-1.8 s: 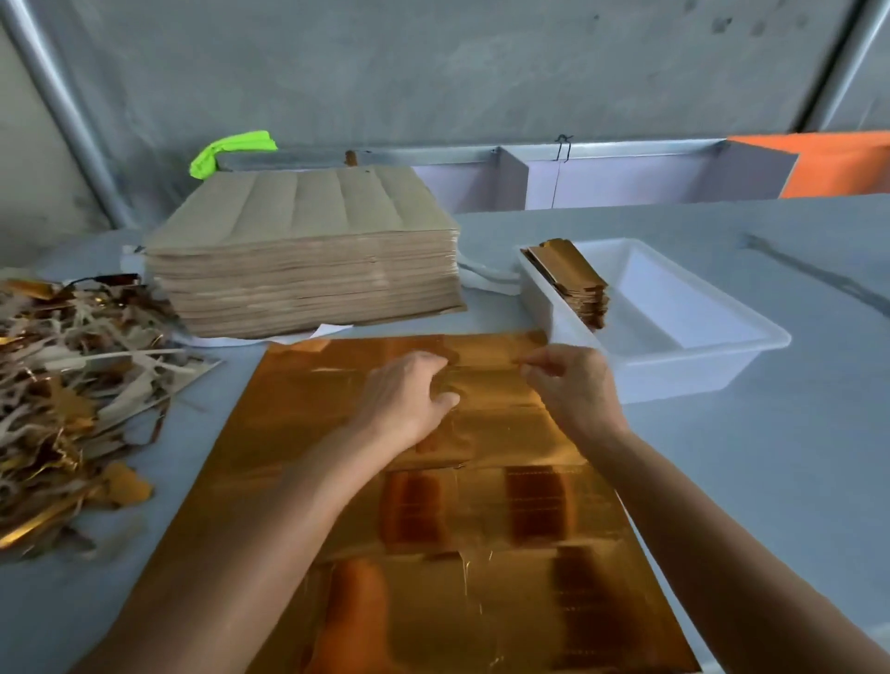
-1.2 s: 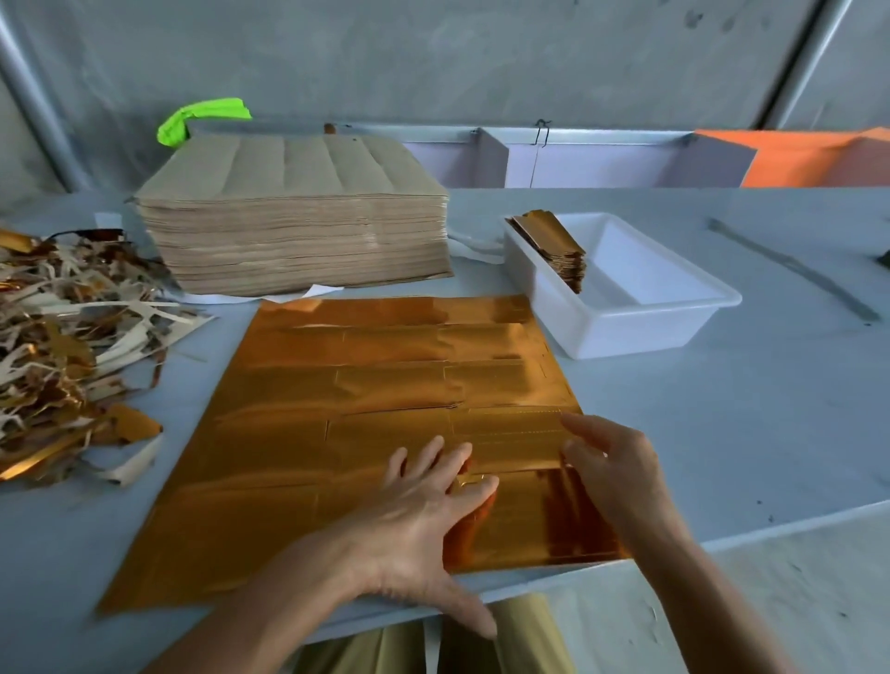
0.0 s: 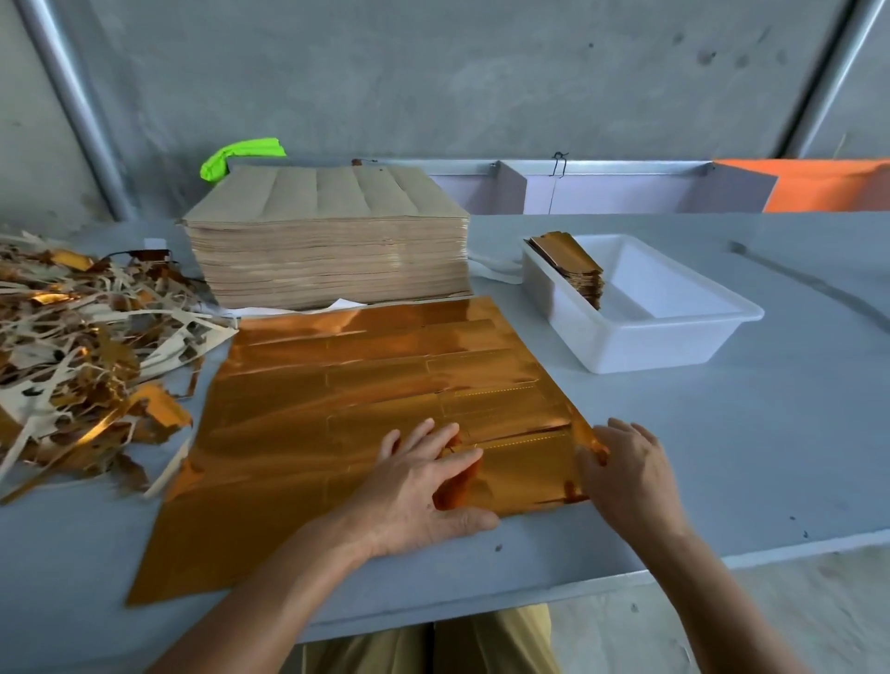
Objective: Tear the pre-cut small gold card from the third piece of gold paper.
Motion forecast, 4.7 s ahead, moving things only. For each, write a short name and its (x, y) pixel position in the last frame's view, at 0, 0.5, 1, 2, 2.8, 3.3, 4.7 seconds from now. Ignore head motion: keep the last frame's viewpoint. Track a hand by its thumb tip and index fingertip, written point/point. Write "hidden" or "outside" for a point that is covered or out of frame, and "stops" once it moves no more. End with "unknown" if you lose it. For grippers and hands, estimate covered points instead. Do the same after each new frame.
pre-cut gold paper sheet: (373, 420) (374, 422) (366, 419) (356, 415) (329, 420) (320, 409) (320, 408)
bunch of small gold cards: hidden hidden (550, 397) (522, 388) (559, 416) (577, 377) (470, 343)
left hand: (496, 521)/(484, 441) (489, 526)/(469, 439) (598, 450)/(552, 392) (487, 371)/(508, 387) (469, 376)/(443, 397) (404, 351)/(430, 366) (434, 300)/(436, 303)
right hand: (588, 447)/(591, 472) (598, 446)/(583, 446) (573, 351)/(565, 348) (508, 390)/(511, 372) (583, 404)/(571, 407) (610, 367)/(589, 396) (482, 342)/(466, 350)

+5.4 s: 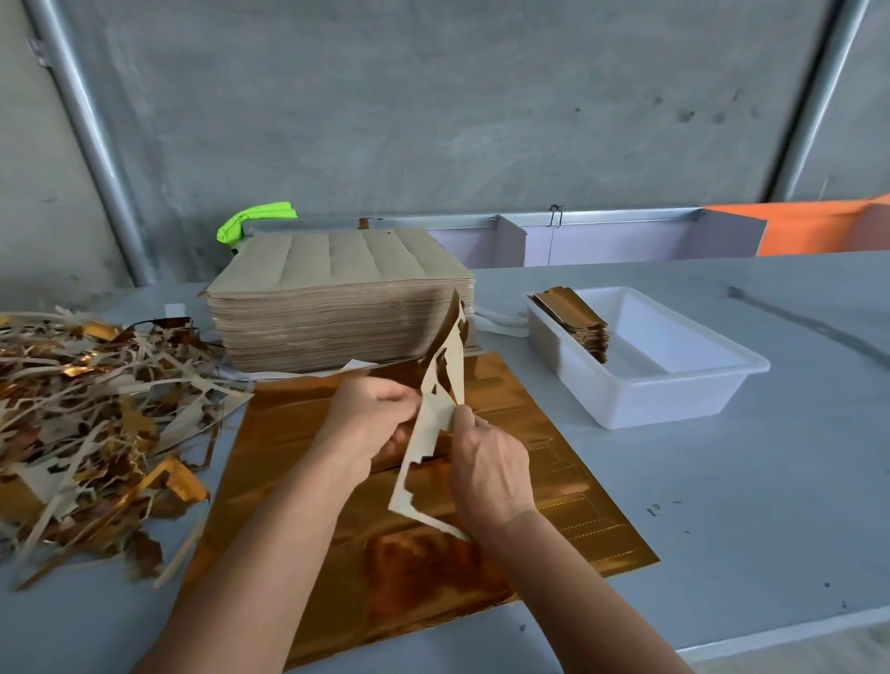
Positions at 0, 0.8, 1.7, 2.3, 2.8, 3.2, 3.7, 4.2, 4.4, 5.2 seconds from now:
pre-cut gold paper sheet: (341, 500) (320, 494) (324, 458) (348, 487) (354, 492) (348, 472) (355, 469) (357, 472) (356, 472) (348, 443)
bunch of small gold cards: (459, 424) (524, 427) (457, 383) (485, 397) (519, 415) (530, 423) (564, 402) (558, 411) (614, 393) (478, 370)
left hand: (427, 389)/(428, 403) (358, 391)/(369, 394) (422, 364)/(438, 361) (368, 366)/(362, 365) (387, 375)/(386, 389) (434, 411)/(436, 435) (434, 411)/(430, 412) (446, 415)/(445, 424) (445, 416)/(444, 427) (459, 375)/(465, 386)
right hand: (463, 429)/(454, 416) (536, 424)/(527, 426) (457, 384)/(436, 390) (499, 390)/(485, 401) (523, 409)/(517, 410) (535, 423)/(530, 426) (587, 404)/(579, 413) (581, 414)/(571, 415) (635, 385)/(628, 386) (467, 386)/(453, 357)

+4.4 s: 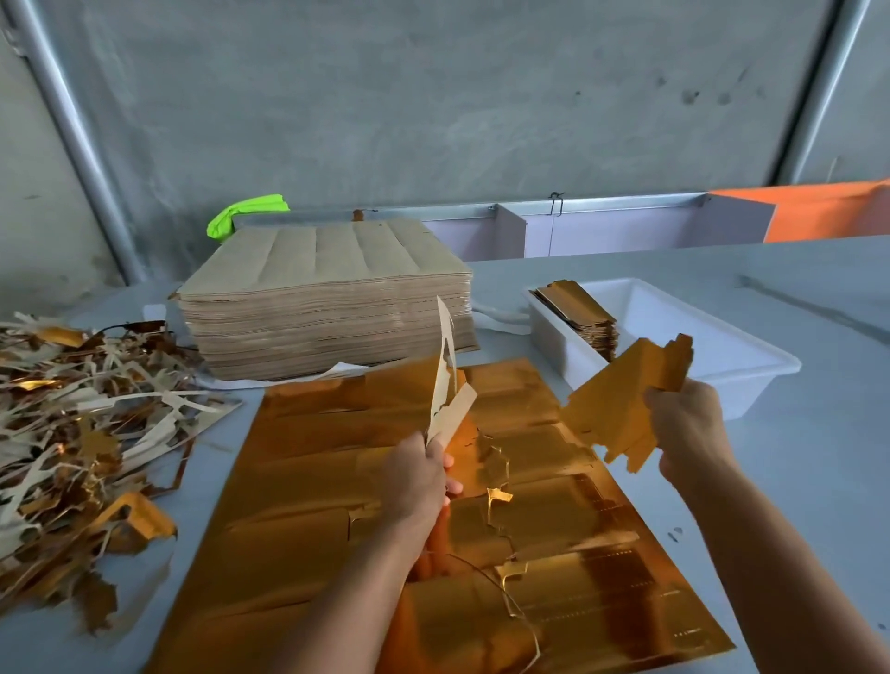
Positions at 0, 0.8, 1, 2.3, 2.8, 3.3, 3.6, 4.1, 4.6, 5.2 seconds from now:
pre-cut gold paper sheet: (341, 493) (328, 467) (323, 469) (341, 482) (343, 500) (343, 490) (339, 489) (345, 491) (376, 496) (364, 514)
bunch of small gold cards: (629, 400) (475, 379) (473, 387) (514, 397) (547, 413) (553, 442) (600, 424) (557, 458) (545, 365) (476, 425)
left hand: (440, 428)/(439, 440) (454, 386)/(461, 398) (433, 369)/(448, 381) (450, 421)/(450, 423) (371, 415)/(366, 404) (448, 435)/(440, 429) (448, 433)/(441, 427) (474, 431)/(469, 417) (452, 414)/(455, 406) (455, 406)/(483, 437)
right hand: (653, 392)/(644, 393) (463, 397)/(447, 365) (489, 383)/(471, 379) (514, 410)/(516, 424) (557, 402)/(561, 402) (567, 443)/(567, 445) (616, 417)/(625, 416) (561, 456)/(566, 452) (562, 373)/(538, 359) (468, 434)/(451, 399)

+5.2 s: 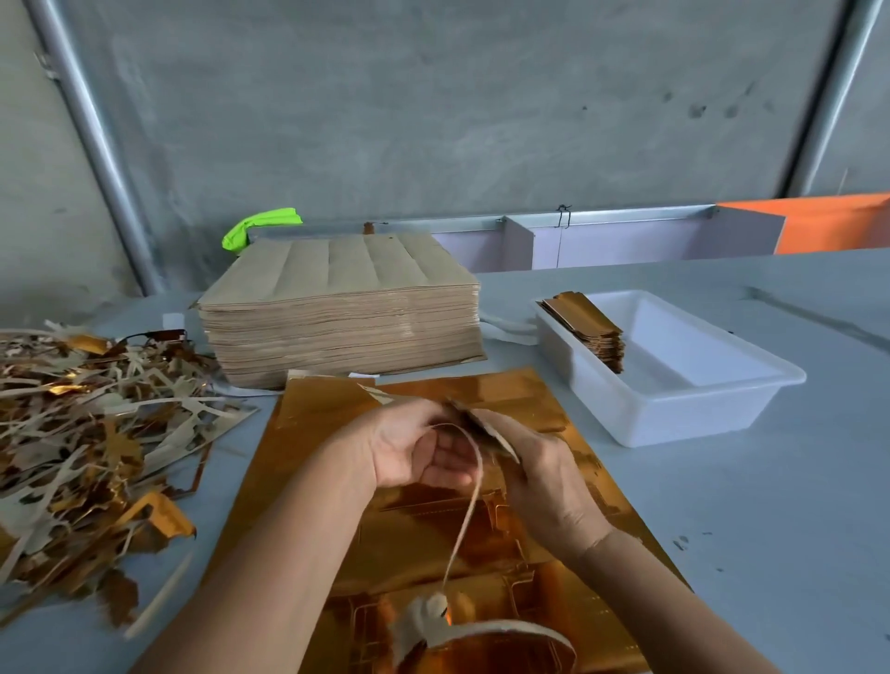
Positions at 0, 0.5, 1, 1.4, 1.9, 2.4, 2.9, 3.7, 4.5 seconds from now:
pre-cut gold paper sheet: (375, 514) (355, 523) (361, 508) (333, 523) (356, 564) (351, 559) (346, 571) (347, 559) (342, 555)
bunch of small gold cards: (483, 431) (514, 420) (616, 427) (603, 496) (616, 530) (633, 541) (587, 527) (573, 545) (543, 559)
left hand: (463, 413)/(489, 443) (451, 437)/(459, 444) (320, 406)/(331, 424) (434, 519)/(452, 419) outside/(563, 590) (534, 588)/(537, 612) (416, 480)/(408, 498) (498, 532)/(521, 544) (491, 533)/(508, 539)
right hand: (475, 439)/(459, 406) (519, 425)/(496, 414) (613, 421)/(634, 411) (600, 490)/(621, 486) (611, 520)/(637, 513) (629, 529)/(651, 521) (589, 506)/(599, 505) (521, 506)/(494, 540) (520, 502)/(501, 524)

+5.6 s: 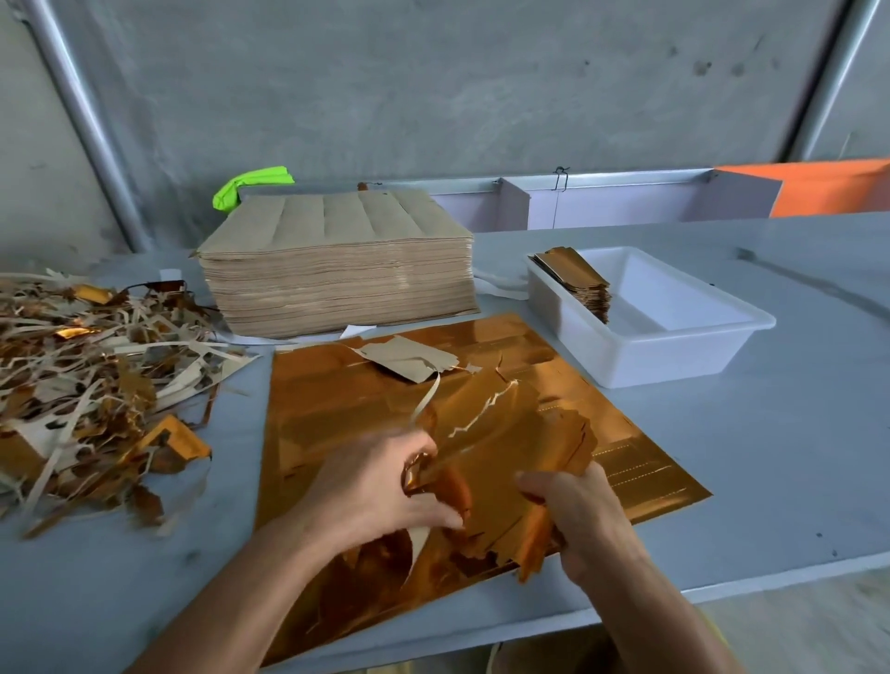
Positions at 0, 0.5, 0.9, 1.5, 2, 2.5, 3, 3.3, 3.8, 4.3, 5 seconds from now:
pre-cut gold paper sheet: (362, 452) (385, 440) (390, 439) (367, 433) (364, 438) (373, 454) (381, 459) (374, 463) (404, 460) (397, 453) (382, 433)
bunch of small gold cards: (535, 479) (614, 458) (568, 415) (519, 403) (497, 401) (514, 408) (578, 452) (558, 445) (590, 441) (600, 433) (586, 421)
left hand: (469, 525)/(447, 461) (453, 470)/(401, 472) (469, 466)/(421, 434) (464, 409)/(448, 421) (442, 394)/(457, 414) (479, 501)/(443, 422) (397, 445)/(366, 419) (479, 441)/(477, 332) (410, 362)/(414, 377) (519, 467)/(519, 407) (414, 347)/(417, 345)
right hand: (510, 467)/(527, 450) (614, 447)/(629, 431) (557, 401)/(557, 404) (520, 391)/(517, 392) (479, 401)/(465, 408) (513, 417)/(504, 426) (562, 438)/(559, 417) (541, 436)/(544, 424) (575, 433)/(579, 413) (588, 423)/(592, 404) (574, 408)/(591, 391)

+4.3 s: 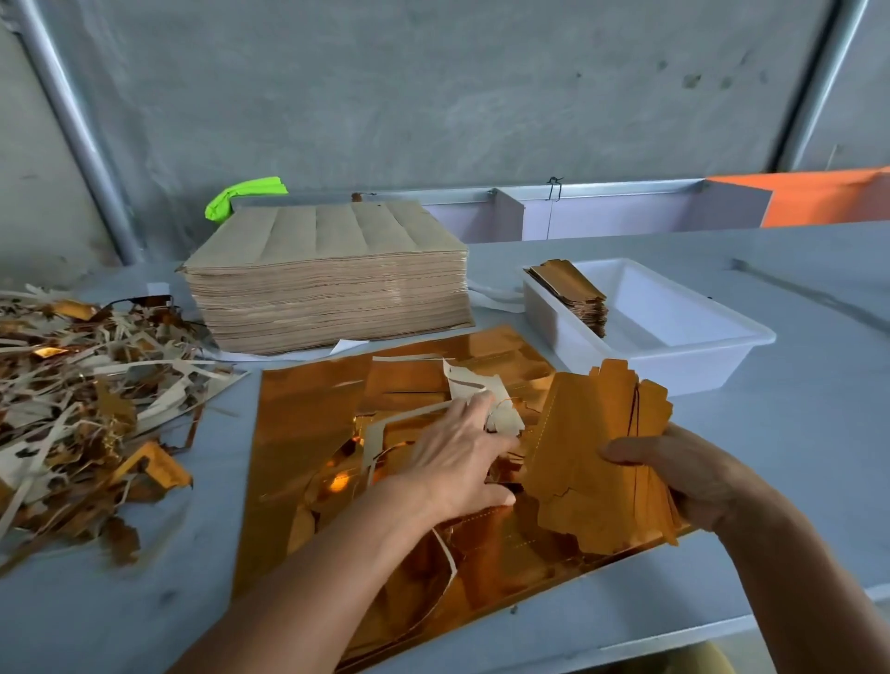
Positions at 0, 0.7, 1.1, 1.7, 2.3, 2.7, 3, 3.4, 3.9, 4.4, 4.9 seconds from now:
pre-cut gold paper sheet: (389, 479) (373, 460) (374, 459) (340, 462) (297, 480) (305, 481) (336, 479) (272, 491) (266, 495) (277, 488) (275, 499)
bunch of small gold cards: (601, 456) (586, 442) (528, 397) (540, 413) (575, 443) (541, 425) (498, 407) (531, 431) (571, 432) (556, 442) (551, 446)
left hand: (518, 492)/(517, 428) (407, 367)/(410, 365) (484, 442)/(494, 423) (425, 436)/(434, 413) (412, 448)/(420, 415) (430, 396)/(425, 403) (454, 425)/(462, 418) (420, 436)/(412, 413) (437, 446)/(399, 433) (435, 441)/(420, 429) (386, 427)/(390, 428)
right hand: (589, 446)/(592, 424) (574, 429)/(591, 410) (514, 391)/(492, 406) (555, 387)/(547, 391) (587, 417)/(583, 419) (553, 405)/(536, 421) (479, 381)/(464, 421) (545, 414)/(542, 421) (579, 417)/(579, 428) (559, 428)/(551, 435) (556, 427)/(561, 441)

